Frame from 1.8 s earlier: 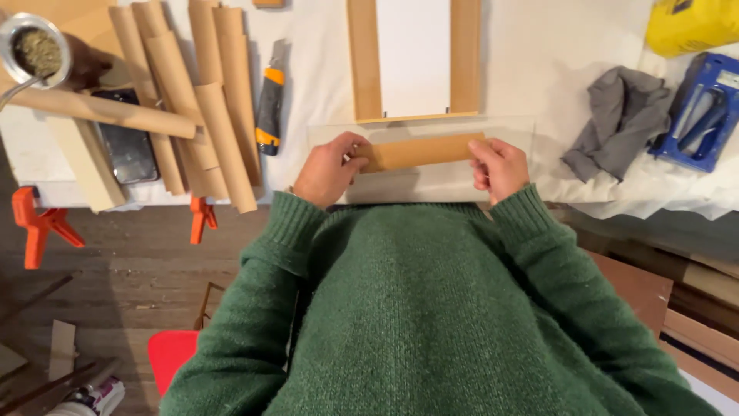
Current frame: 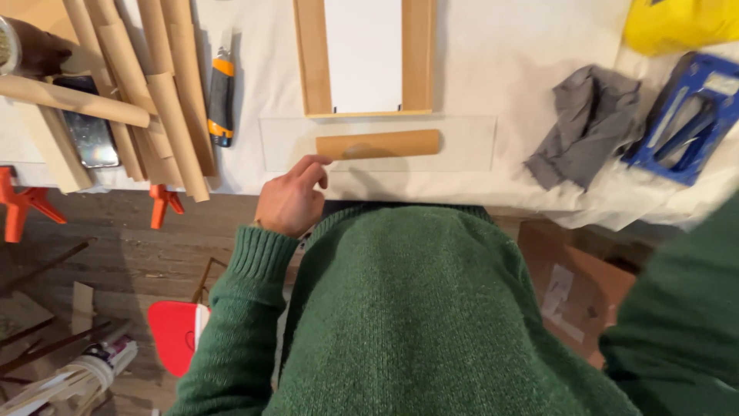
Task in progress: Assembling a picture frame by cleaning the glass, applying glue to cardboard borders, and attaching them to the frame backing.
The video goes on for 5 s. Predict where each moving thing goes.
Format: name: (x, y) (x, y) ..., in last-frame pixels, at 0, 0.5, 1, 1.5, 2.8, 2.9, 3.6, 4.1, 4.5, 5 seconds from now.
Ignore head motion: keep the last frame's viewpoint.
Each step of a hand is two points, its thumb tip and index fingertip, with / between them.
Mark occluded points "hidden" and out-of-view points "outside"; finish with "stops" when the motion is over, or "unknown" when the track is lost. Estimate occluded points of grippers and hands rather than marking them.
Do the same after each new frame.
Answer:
black foam brush with wooden handle: hidden (375, 161) (362, 151) (426, 141) (354, 143) (318, 147) (292, 145) (331, 155) (271, 167) (364, 140)
left hand: (313, 192)/(317, 186) (297, 185)/(304, 179) (293, 183)/(302, 175) (293, 182)/(302, 174) (217, 140)/(226, 124) (220, 140)/(229, 124) (220, 139)/(228, 123) (221, 136)/(230, 122) stops

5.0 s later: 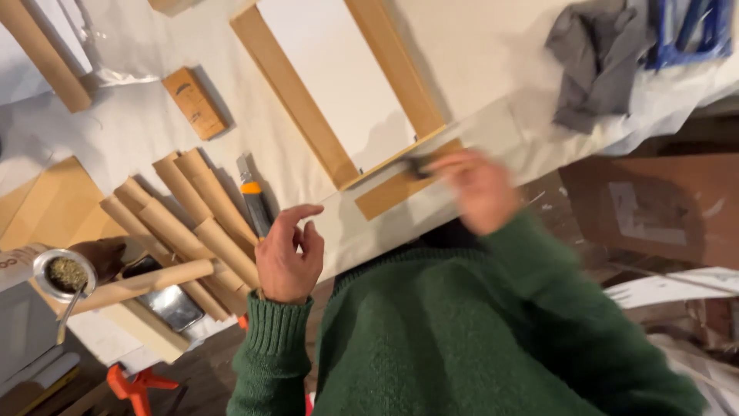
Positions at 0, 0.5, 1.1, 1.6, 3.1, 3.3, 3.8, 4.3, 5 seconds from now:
brown paper tape strip: (410, 180) (410, 180) (410, 180) (414, 200) (382, 151) (385, 154) (393, 150) (427, 130) (387, 158)
black foam brush with wooden handle: (439, 169) outside outside hidden hidden hidden hidden hidden hidden
left hand: (313, 225)/(316, 210) (373, 210)/(371, 195) (399, 221)/(389, 212) (338, 258)/(329, 251) (331, 169)/(313, 167) (328, 169)/(310, 164) (326, 191)/(314, 187) (325, 184)/(316, 178) (347, 177)/(338, 168)
right hand: (453, 175)/(442, 170) outside (550, 127)/(542, 121) (492, 168)/(489, 159) (463, 102)/(463, 95) (474, 104)/(471, 93) (478, 102)/(475, 94) (528, 87)/(530, 82) (470, 104)/(468, 96)

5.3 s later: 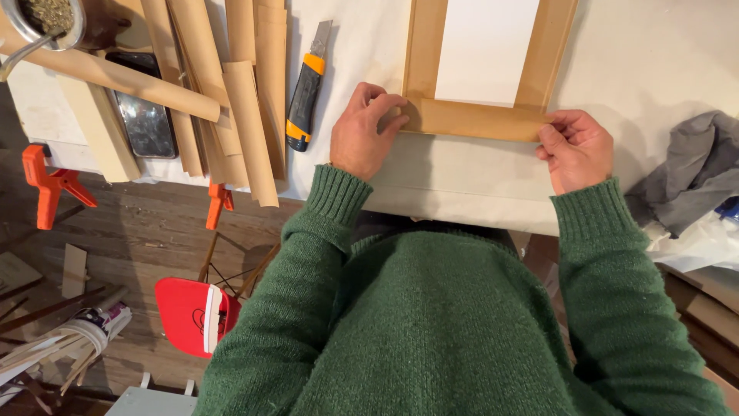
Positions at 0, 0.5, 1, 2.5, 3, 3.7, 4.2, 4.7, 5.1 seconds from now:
left hand: (402, 120)/(401, 102) (398, 122)/(398, 105) (398, 122)/(398, 107) (400, 125)/(400, 105) (399, 128)/(400, 104) (462, 204)/(451, 145) (429, 179)/(406, 128) (450, 187)/(437, 132) (491, 204)/(490, 145)

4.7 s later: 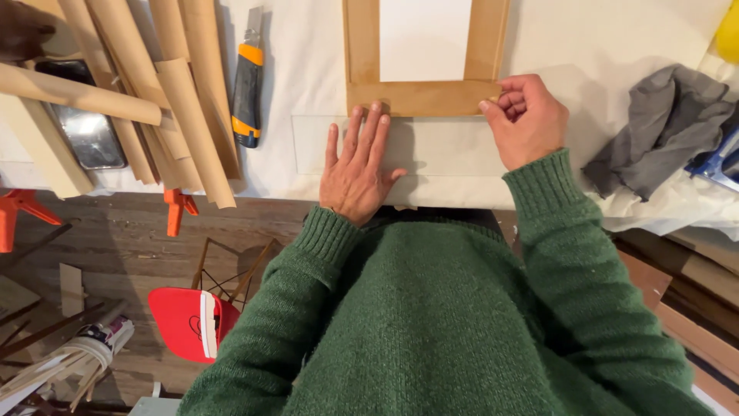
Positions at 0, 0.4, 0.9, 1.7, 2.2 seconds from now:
left hand: (406, 171)/(383, 115) (451, 184)/(440, 122) (514, 204)/(513, 169) (486, 208)/(477, 210) (461, 214)/(452, 215)
right hand: (485, 105)/(502, 89) (486, 105)/(505, 88) (490, 103)/(538, 47) (518, 64)/(560, 12) (487, 114)/(514, 15)

